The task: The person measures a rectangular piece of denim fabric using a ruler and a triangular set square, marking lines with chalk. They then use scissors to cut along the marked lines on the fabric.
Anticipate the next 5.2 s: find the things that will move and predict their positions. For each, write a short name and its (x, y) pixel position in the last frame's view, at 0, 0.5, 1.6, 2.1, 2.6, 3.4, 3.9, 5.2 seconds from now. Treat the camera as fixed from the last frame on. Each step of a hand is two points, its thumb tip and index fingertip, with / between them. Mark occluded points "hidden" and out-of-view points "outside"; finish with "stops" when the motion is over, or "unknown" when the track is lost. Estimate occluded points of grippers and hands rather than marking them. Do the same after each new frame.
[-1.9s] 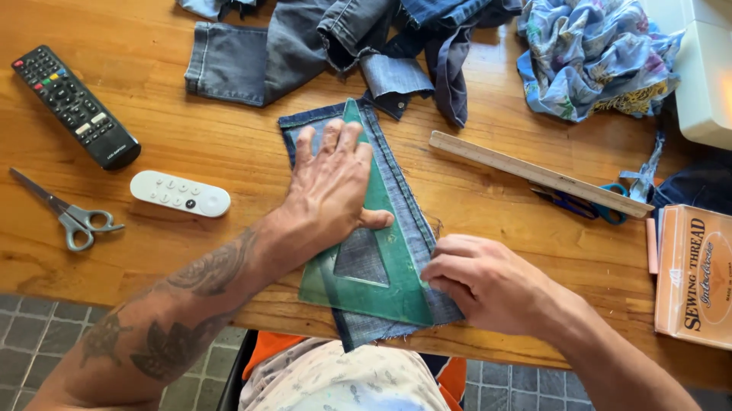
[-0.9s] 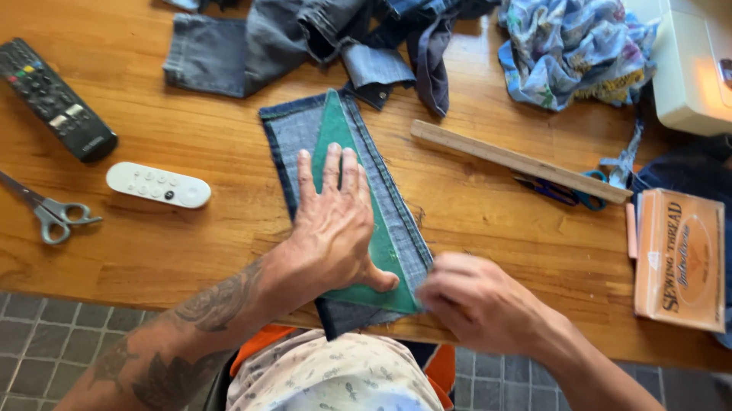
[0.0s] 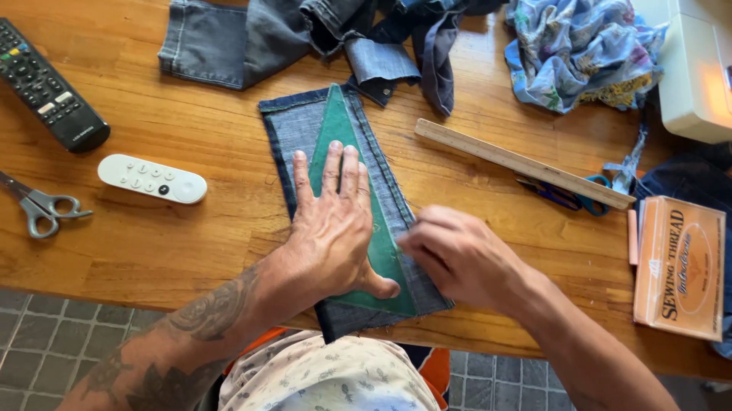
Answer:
green triangular set square: (361, 228) (365, 230) (361, 232) (363, 232) (360, 228) (315, 154) (335, 47) (163, 31)
small green chalk: (399, 244) (407, 265) (340, 87) (346, 102) (493, 62) (555, 107) stops
grey-handled scissors: (34, 202) (34, 202) (34, 202) (34, 202) (34, 202) (34, 202) (34, 202) (27, 179)
left hand: (398, 294)/(361, 160) (399, 295)/(361, 160) (399, 298)/(360, 164) (401, 297)/(362, 163) (360, 226)/(323, 173) (277, 157)/(271, 83) (318, 30)/(333, 28) (26, 197)/(21, 177)
right hand: (405, 251)/(407, 252) (408, 262)/(410, 267) (345, 80)/(350, 85) (353, 95)/(355, 102) (496, 67)/(495, 58) (414, 210)/(409, 188) (419, 195)/(418, 179) (417, 206)/(424, 203)

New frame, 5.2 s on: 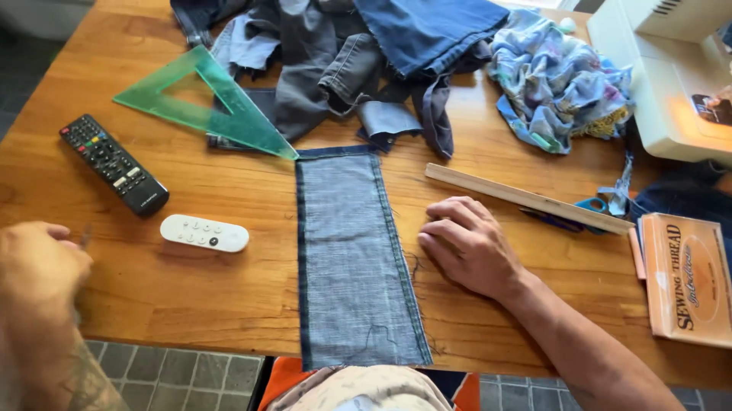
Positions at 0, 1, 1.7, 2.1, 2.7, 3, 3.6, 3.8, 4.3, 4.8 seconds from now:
rectangular denim piece: (355, 253) (355, 253) (345, 246) (354, 248) (353, 261) (356, 249) (352, 225) (344, 241) (354, 246) (360, 265)
grey-handled scissors: (84, 242) (387, 364) (549, 180) (540, 185) (512, 177) stops
teal-handled scissors: (586, 212) (586, 212) (586, 212) (586, 212) (586, 212) (575, 207) (544, 300) (438, 395) outside outside
wooden ruler: (528, 199) (528, 199) (528, 199) (528, 199) (515, 170) (525, 170) stops
white remote control: (204, 233) (204, 233) (204, 233) (202, 215) (196, 235) stops
left hand: (79, 259)/(75, 242) (381, 303)/(374, 303) (348, 171)/(346, 158) (367, 169)/(370, 149) (358, 179)/(353, 153) (354, 170)/(353, 160) (377, 342)/(377, 294) (370, 377)/(364, 386) (357, 340)/(391, 385) (383, 377)/(394, 388)
right hand: (420, 236)/(425, 232) (395, 388)/(372, 346) (555, 195)/(552, 182) (573, 181)/(560, 182) (584, 181)/(573, 180) (584, 223)/(572, 200) (543, 309)/(539, 272) outside/(433, 377) outside outside

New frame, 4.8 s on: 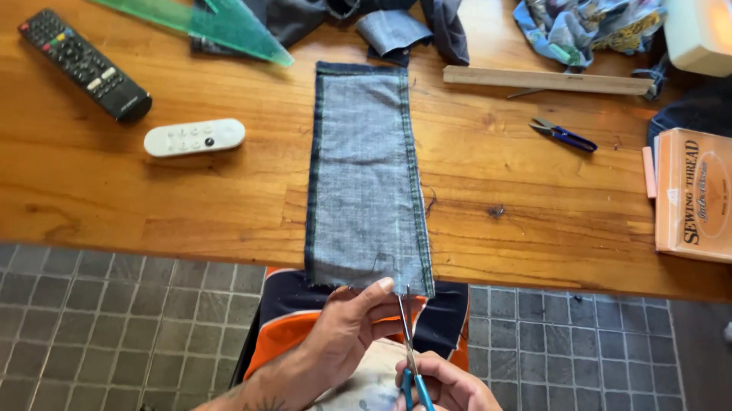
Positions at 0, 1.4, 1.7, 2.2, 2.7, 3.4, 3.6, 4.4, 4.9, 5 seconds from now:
rectangular denim piece: (366, 177) (366, 185) (367, 182) (364, 181) (363, 187) (361, 189) (364, 192) (370, 203) (372, 212) (370, 214)
teal-handled scissors: (411, 363) (402, 341) (402, 336) (401, 328) (398, 324) (396, 319) (395, 315) (398, 307) (402, 300) (401, 300)
left hand: (390, 285)/(401, 295) (391, 295)/(392, 316) (392, 295)/(384, 317) (393, 297)/(401, 308) (389, 305)/(403, 307) (384, 310)/(396, 314) (386, 313)/(392, 311) (382, 329)/(392, 318) (385, 340)/(394, 356) (381, 343)/(392, 349)
right hand: (413, 408)/(399, 371) (407, 382)/(390, 347) (406, 376)/(388, 341) (403, 366)/(390, 331) (401, 361)/(388, 325) (399, 355)/(386, 320) (400, 350)/(383, 319) (400, 344)/(386, 314) (400, 336)/(389, 307) (401, 336)/(389, 307)

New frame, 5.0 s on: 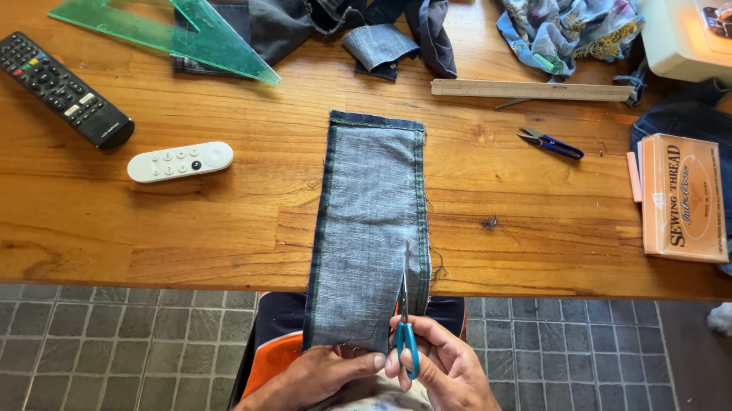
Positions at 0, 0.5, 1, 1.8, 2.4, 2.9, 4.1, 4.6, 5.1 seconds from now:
rectangular denim piece: (369, 231) (375, 239) (375, 247) (390, 231) (384, 222) (376, 218) (382, 212) (379, 212) (376, 210)
teal-handled scissors: (405, 317) (408, 315) (409, 309) (426, 293) (426, 280) (422, 275) (425, 272) (423, 271) (421, 266)
left hand: (387, 362)/(398, 367) (389, 372)/(402, 360) (382, 386)/(394, 368) unknown
right hand: (406, 354)/(392, 323) (406, 352)/(395, 320) (408, 346)/(397, 315) (427, 330)/(413, 295) (431, 312)/(410, 285) (429, 306)/(408, 281) (434, 306)/(412, 278) (431, 305)/(411, 277) (429, 298)/(409, 270)

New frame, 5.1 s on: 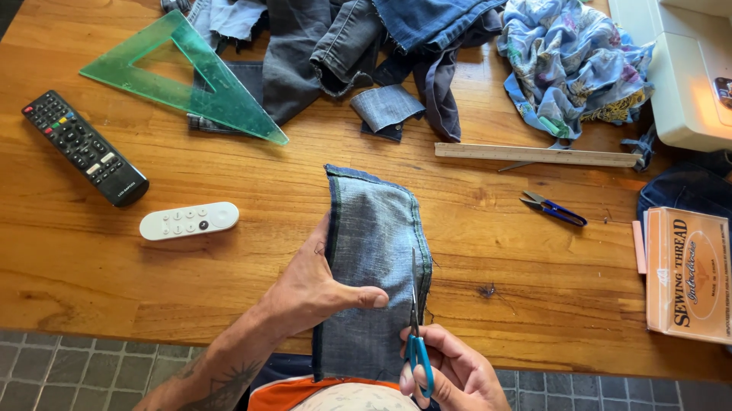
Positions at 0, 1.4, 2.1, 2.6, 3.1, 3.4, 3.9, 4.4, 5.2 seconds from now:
rectangular denim piece: (373, 274) (357, 187) (351, 220) (352, 218) (354, 217) (354, 217) (354, 221) (354, 224) (355, 231)
teal-handled scissors: (415, 333) (401, 201) (393, 242) (391, 239) (393, 235) (392, 231) (392, 221) (394, 212) (391, 202)
left hand: (388, 298)/(368, 215) (354, 90)/(315, 39) (381, 303)/(383, 239) (383, 289)/(395, 265) (388, 297)/(403, 276) (386, 295)/(402, 275) (388, 302)/(402, 283) (398, 305)/(399, 275) (396, 315)/(392, 279)
right hand: (420, 371)/(403, 334) (407, 221)/(388, 213) (400, 268)/(381, 255) (398, 263)/(382, 249) (392, 256)/(382, 245) (389, 254)/(381, 241) (390, 243)/(381, 231) (394, 231)/(381, 224) (389, 223)/(382, 210)

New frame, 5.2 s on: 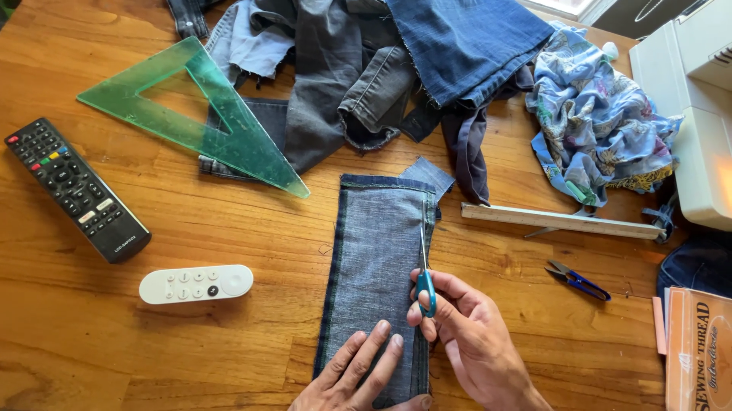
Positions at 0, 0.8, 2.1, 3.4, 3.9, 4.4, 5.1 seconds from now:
rectangular denim piece: (377, 290) (379, 295) (379, 313) (378, 312) (380, 307) (379, 302) (380, 314)
teal-handled scissors: (424, 271) (428, 260) (428, 287) (427, 269) (432, 265) (432, 254) (443, 275)
left hand: (425, 398)/(426, 363) (410, 408)/(438, 401) (429, 171)/(396, 178) (401, 391)/(441, 383) (416, 391)/(442, 382) (431, 387)/(442, 376) (425, 227)/(420, 182)
right hand: (423, 297)/(411, 275) (429, 286)/(415, 266) (431, 314)/(413, 291) (428, 292)/(411, 278) (433, 290)/(415, 272) (433, 276)/(418, 262) (447, 315)/(431, 276)

